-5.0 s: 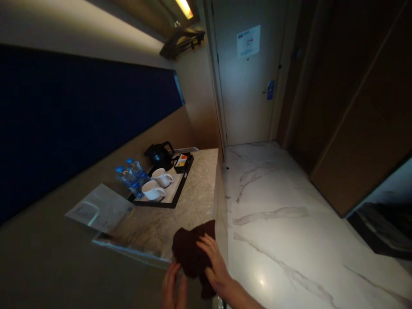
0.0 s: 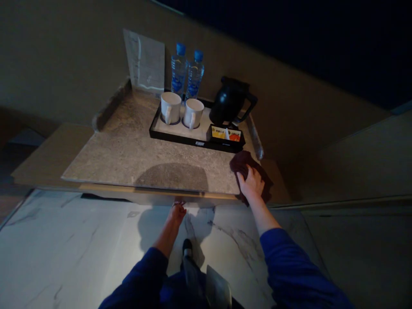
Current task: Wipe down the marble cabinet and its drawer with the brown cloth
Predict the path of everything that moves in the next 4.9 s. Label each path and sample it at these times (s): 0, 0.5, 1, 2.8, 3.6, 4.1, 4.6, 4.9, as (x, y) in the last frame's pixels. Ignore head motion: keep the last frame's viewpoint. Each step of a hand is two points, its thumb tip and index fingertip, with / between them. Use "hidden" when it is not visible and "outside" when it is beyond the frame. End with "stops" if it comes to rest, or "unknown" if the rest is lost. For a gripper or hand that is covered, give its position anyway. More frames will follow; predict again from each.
brown cloth: (250, 174) (249, 171) (252, 173) (54, 283) (126, 228) (183, 212) (224, 200) (203, 208)
wooden drawer: (171, 195) (166, 202) (179, 214) (171, 235) stops
left hand: (180, 197)/(182, 199) (177, 210)/(179, 212) (176, 225)/(178, 226) unknown
right hand: (240, 172)/(248, 165) (240, 171)/(247, 163) (241, 171)/(246, 163) (59, 276)/(44, 260) (126, 245)/(113, 232) unknown

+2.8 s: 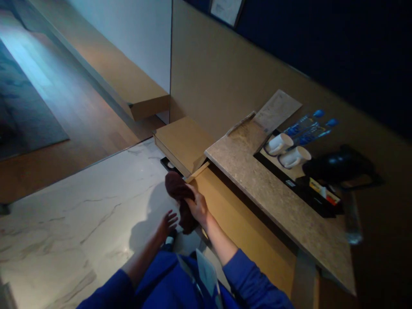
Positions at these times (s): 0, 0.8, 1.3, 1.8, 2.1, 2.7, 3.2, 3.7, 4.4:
brown cloth: (181, 197) (203, 198) (240, 221) (277, 244) (254, 233) (249, 220) (279, 270) (204, 199) (286, 260)
right hand: (185, 196)/(182, 183) (198, 209)/(195, 194) unknown

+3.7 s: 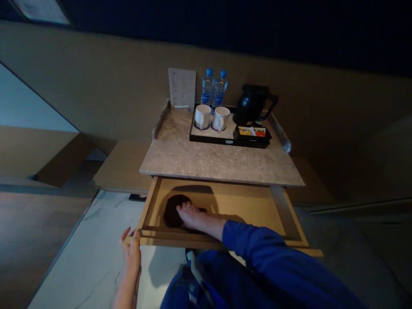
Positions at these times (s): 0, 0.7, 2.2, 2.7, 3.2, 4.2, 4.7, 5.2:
brown cloth: (178, 212) (263, 202) hidden hidden (294, 295) (249, 204) (247, 197) (236, 200)
wooden drawer: (222, 215) (222, 215) (222, 215) (222, 215) (210, 221) (213, 189) (211, 184) (217, 187)
left hand: (138, 231)/(130, 229) (138, 230)/(130, 228) (128, 235)/(135, 228) (130, 233)/(134, 228) (140, 237)/(148, 240) (159, 188)/(163, 187) (165, 178)/(168, 175) (196, 201)/(194, 197)
right hand: (183, 228)/(179, 211) (266, 204)/(261, 193) unknown

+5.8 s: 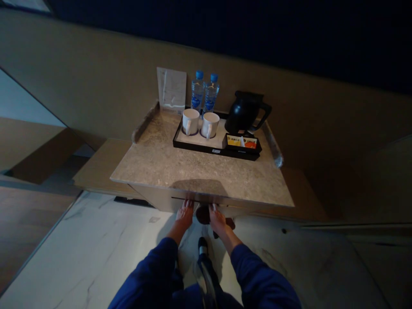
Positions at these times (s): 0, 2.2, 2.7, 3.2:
brown cloth: (209, 217) (230, 281) (171, 234) (132, 213)
wooden cabinet door: (177, 206) (115, 243) stops
wooden cabinet door: (222, 210) (246, 258) (246, 258) hidden
right hand: (215, 220)/(210, 206) (229, 275)/(224, 258) (175, 232)/(170, 220) (139, 211)/(130, 207)

